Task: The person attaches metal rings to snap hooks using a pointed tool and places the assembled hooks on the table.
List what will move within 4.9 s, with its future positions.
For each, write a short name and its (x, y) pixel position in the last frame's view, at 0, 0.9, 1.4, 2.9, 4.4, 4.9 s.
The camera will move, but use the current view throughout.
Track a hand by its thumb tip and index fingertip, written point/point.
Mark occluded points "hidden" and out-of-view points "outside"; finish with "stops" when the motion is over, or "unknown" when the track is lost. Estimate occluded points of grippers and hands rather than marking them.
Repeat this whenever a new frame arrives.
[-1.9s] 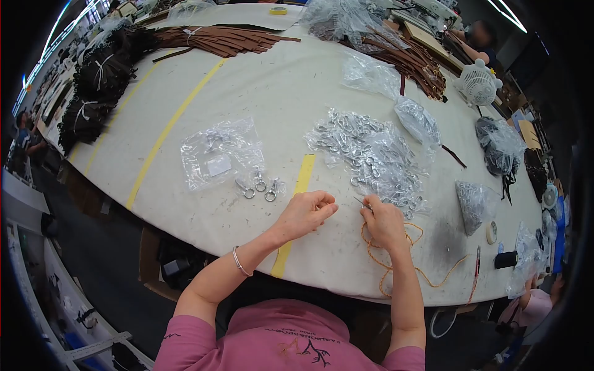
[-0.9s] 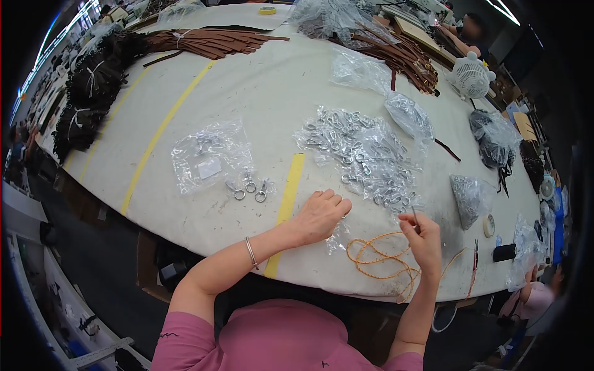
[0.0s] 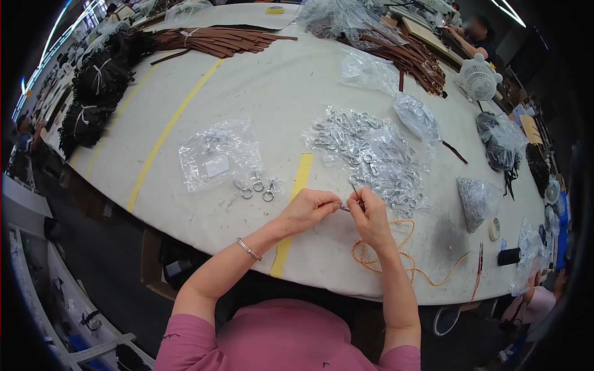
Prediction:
right hand: (351, 203)/(354, 203) (351, 201)/(350, 199) (349, 200)/(347, 202) (344, 195)/(343, 199) (336, 200)/(339, 200) (337, 200)/(340, 198)

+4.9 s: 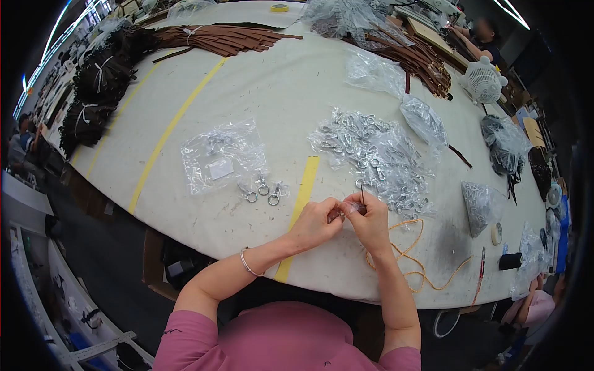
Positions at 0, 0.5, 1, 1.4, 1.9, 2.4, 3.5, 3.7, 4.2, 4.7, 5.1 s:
pointed metal awl: (362, 199) (366, 202) (351, 217) (350, 212) (350, 211) (350, 213) (355, 213) (348, 211) (354, 203) (360, 196) (352, 189)
silver snap hook with ring: (343, 213) (341, 215) (345, 212) (343, 209) (344, 208) (341, 210) (341, 216) (336, 216) (286, 205) (241, 194) (241, 194)
silver snap hook with ring: hidden hidden hidden hidden hidden hidden hidden hidden (364, 188) (350, 191) (343, 194)
left hand: (340, 218)/(341, 212) (345, 215)/(352, 214) (340, 210)/(342, 209) (336, 202)/(343, 206) (338, 204)/(346, 205) (337, 202)/(349, 210) (339, 209)/(346, 219) (340, 210)/(342, 220) (277, 190)/(265, 186) (334, 201)/(336, 198) (328, 196)/(326, 191)
right hand: (344, 206)/(347, 203) (367, 210)/(349, 211) (353, 223)/(348, 204) (350, 217)/(345, 200) (350, 216)/(347, 198) (350, 217)/(344, 201) (353, 218)/(346, 201) (353, 219)/(348, 202) (371, 199)/(374, 196) (364, 205)/(370, 201) (351, 202)/(359, 199)

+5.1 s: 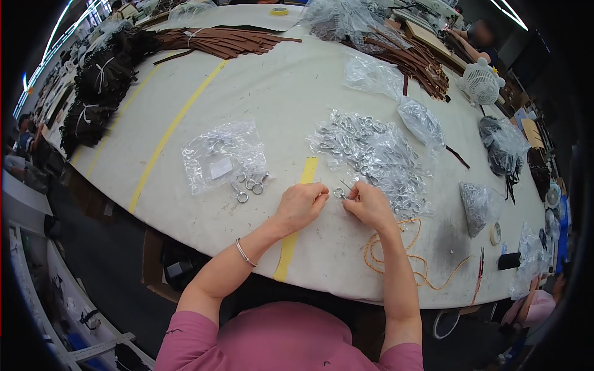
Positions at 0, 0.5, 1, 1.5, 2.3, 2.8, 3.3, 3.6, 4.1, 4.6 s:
pointed metal awl: (350, 189) (376, 188) (356, 197) (355, 194) (350, 191) (349, 196) (348, 195) (347, 196) (357, 188) (353, 184)
silver snap hook with ring: (341, 194) (343, 193) (333, 206) (332, 208) (333, 209) (333, 210) (334, 210) (335, 212) (336, 205) (331, 202)
left hand: (327, 195)/(324, 191) (333, 192)/(336, 198) (329, 199)/(330, 199) (236, 336)/(240, 342) (79, 176)/(77, 175) (164, 177)/(163, 173) (232, 208)/(232, 203) (254, 239)/(255, 235) (249, 306)/(252, 302) (330, 199)/(331, 202)
right hand: (348, 202)/(356, 199) (351, 193)/(349, 191) (337, 205)/(335, 205) (342, 200)/(341, 202) (340, 201)/(340, 204) (341, 201)/(340, 204) (340, 203)/(339, 204) (340, 204)/(339, 204) (348, 195)/(345, 198) (342, 191)/(341, 195)

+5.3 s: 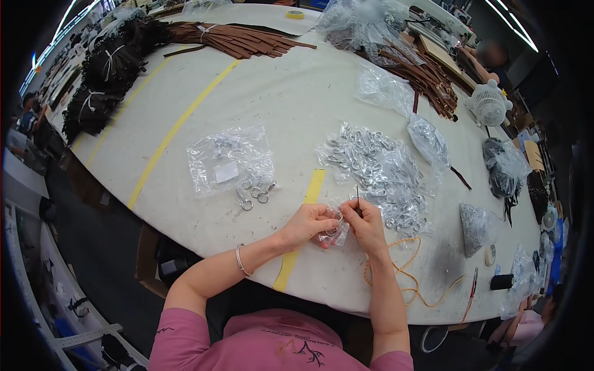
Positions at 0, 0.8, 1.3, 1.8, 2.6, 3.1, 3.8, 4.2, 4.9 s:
pointed metal awl: (358, 204) (353, 206) (348, 210) (363, 208) (359, 210) (353, 213) (359, 216) (344, 225) (349, 221)
orange cord: (405, 272) (415, 274) (414, 275) (417, 275) (415, 274) (409, 275) stops
right hand: (344, 208)/(342, 209) (341, 211)/(341, 210) (341, 215)/(341, 213) (345, 215)/(344, 210) (342, 216)/(344, 217) (353, 222)/(340, 216) (341, 220)/(341, 214) (342, 229)/(339, 214) (350, 229)/(344, 207)

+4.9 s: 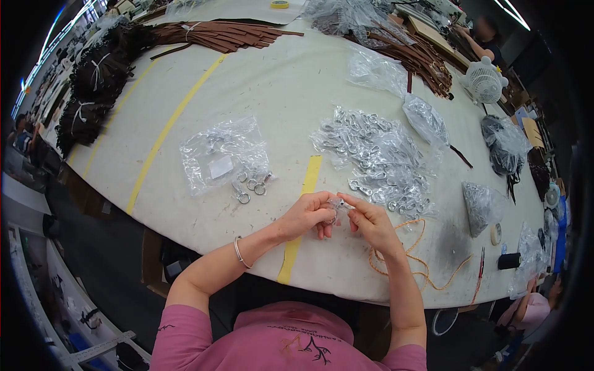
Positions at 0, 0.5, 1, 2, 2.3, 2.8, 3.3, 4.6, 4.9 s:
pointed metal awl: (349, 207) (360, 207) (343, 206) (357, 198) (371, 192) (367, 193) (373, 192) (337, 219) (375, 209)
silver snap hook with ring: (334, 210) (330, 205) (332, 207) (266, 193) stops
silver snap hook with ring: (358, 185) (358, 185) (358, 185) (346, 197) (336, 208) (343, 206) (340, 227) (332, 236) (334, 205)
small clear plastic sleeve: hidden hidden hidden (347, 199) (338, 219) (345, 201) (346, 197) (298, 163) (304, 169)
left hand: (335, 210)/(342, 207) (333, 205)/(337, 207) (329, 203)/(338, 205) (318, 194)/(313, 183) (334, 194)/(338, 194) (340, 203)/(340, 203) (343, 210)/(346, 207) (308, 163)/(313, 175) (313, 167)/(317, 180)
right hand: (351, 215)/(343, 192) (357, 213)/(352, 199) (347, 210)/(338, 195) (353, 207)/(356, 207) (352, 198)/(355, 196) (352, 196)/(351, 198) (354, 193)/(354, 195) (346, 226)/(344, 216) (349, 211)/(353, 201)

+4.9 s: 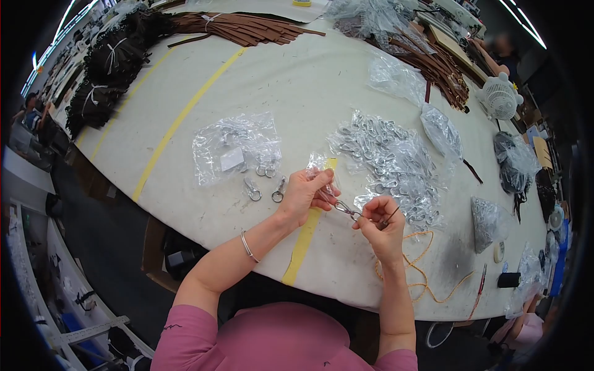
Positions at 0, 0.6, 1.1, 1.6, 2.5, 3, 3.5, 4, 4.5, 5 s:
pointed metal awl: (388, 218) (387, 209) (376, 216) (383, 202) (363, 214) (358, 211) (356, 212) (352, 205) (372, 202) (351, 212)
silver snap hook with ring: (348, 211) (352, 202) (352, 203) (354, 214) (349, 205) (349, 205) (350, 210) (344, 203) (269, 186) hidden
small clear plastic sleeve: (320, 172) (330, 179) (340, 186) (353, 206) (352, 205) (351, 203) (351, 207) (344, 199) hidden hidden
left hand: (329, 170)/(332, 183) (332, 172)/(340, 185) (345, 192)/(350, 194) (350, 202)/(350, 206) (351, 208)/(348, 213) (345, 208)/(350, 200) (351, 211)/(348, 217) (347, 205)/(341, 209) (273, 207)/(269, 199) (286, 189)/(278, 163)
right hand: (361, 218)/(367, 208) (363, 210)/(371, 203) (356, 209)/(367, 208) (361, 205)/(360, 206) (362, 215)/(356, 197) (360, 216)/(351, 193) (361, 214)/(352, 194) (358, 213)/(353, 193) (367, 207)/(370, 196) (345, 215)/(346, 202)

